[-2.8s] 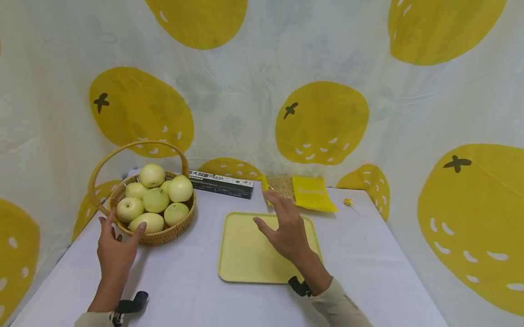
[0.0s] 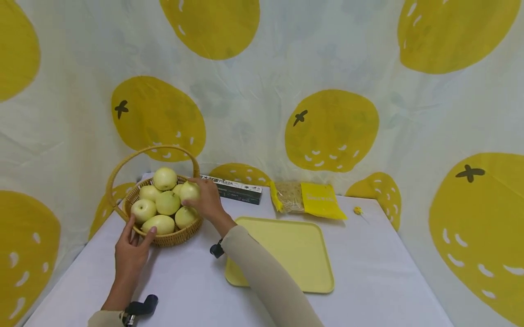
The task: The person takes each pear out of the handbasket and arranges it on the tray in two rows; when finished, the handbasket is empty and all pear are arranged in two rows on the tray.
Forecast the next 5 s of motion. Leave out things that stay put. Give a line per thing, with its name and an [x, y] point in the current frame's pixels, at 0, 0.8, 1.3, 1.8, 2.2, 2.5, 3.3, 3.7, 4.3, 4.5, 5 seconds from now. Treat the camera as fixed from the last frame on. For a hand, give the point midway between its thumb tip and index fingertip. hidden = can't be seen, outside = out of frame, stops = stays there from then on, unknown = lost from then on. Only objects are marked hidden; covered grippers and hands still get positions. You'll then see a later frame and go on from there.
pale yellow pear: [190, 193] [192, 193] [200, 193] [217, 196] [230, 203] [239, 213] [243, 224] stops
right hand: [188, 190] [193, 191] [202, 190] [221, 194] [234, 201] [244, 210] [249, 219] [249, 219] stops

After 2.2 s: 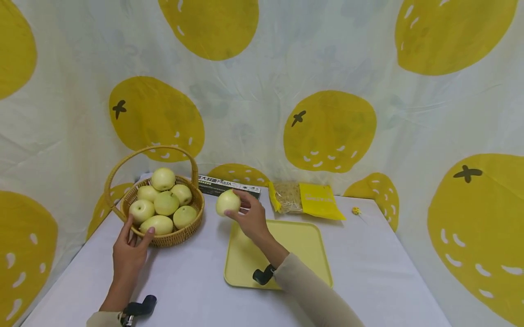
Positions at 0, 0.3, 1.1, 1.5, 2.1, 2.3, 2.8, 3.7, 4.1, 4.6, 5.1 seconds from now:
pale yellow pear: [228, 203] [238, 213] [241, 224] stops
right hand: [233, 201] [242, 210] [247, 219] [247, 220] [252, 223] [253, 223] [249, 223] [231, 203] [204, 204] [185, 209] [181, 213]

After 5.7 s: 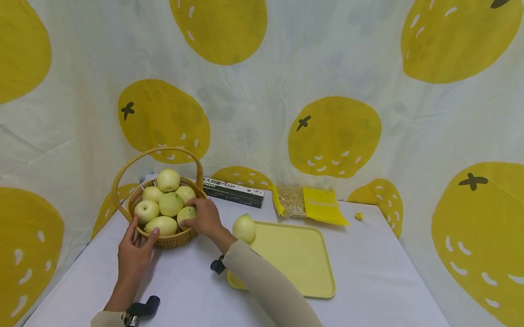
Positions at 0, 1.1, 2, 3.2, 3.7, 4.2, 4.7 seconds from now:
pale yellow pear: [187, 217] [203, 211] [248, 209] [267, 231] [268, 227] [267, 228] [274, 229]
right hand: [186, 215] [204, 204] [252, 203] [272, 222] [277, 220] [275, 224] [280, 222]

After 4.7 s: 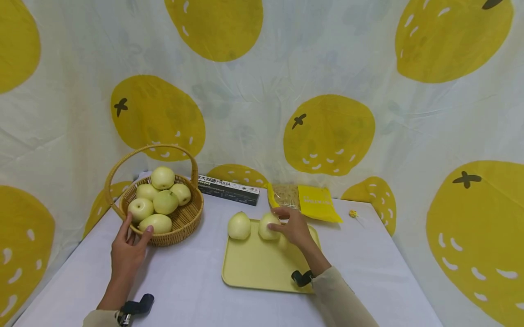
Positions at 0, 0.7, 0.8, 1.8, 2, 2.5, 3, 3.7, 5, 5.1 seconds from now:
pale yellow-green pear: [165, 202] [165, 202] [165, 202] [165, 202] [165, 202] [165, 202] [165, 201] [165, 201] [188, 194] [192, 195]
right hand: [275, 220] [271, 221] [272, 220] [232, 199] [221, 198] [194, 195] [173, 196] [165, 197] [192, 190] [196, 189]

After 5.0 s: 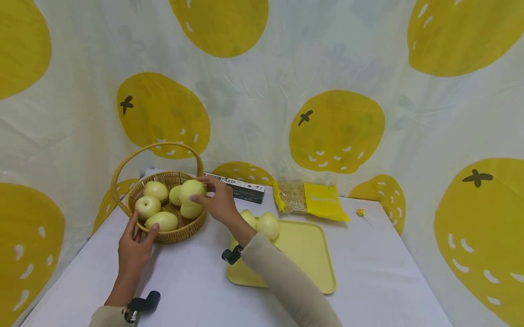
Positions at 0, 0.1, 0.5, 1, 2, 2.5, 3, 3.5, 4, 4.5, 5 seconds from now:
pale yellow-green pear: [192, 193] [197, 193] [215, 193] [239, 196] [283, 209] [291, 219] [289, 224] [290, 226] [290, 226] stops
right hand: [197, 188] [201, 188] [221, 189] [246, 192] [292, 205] [298, 215] [299, 221] [301, 229] [302, 234] [300, 218] [267, 202]

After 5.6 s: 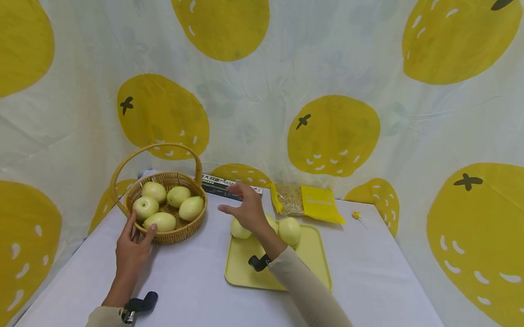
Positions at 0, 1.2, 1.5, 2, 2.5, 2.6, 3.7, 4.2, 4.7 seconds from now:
oval pale yellow pear: [192, 208] [189, 209] [188, 209] [189, 207] [195, 199] [200, 198] [249, 198] [276, 204] [301, 210]
right hand: [228, 198] [189, 206] [189, 207] [190, 205] [197, 198] [201, 197] [253, 197] [280, 202] [306, 208]

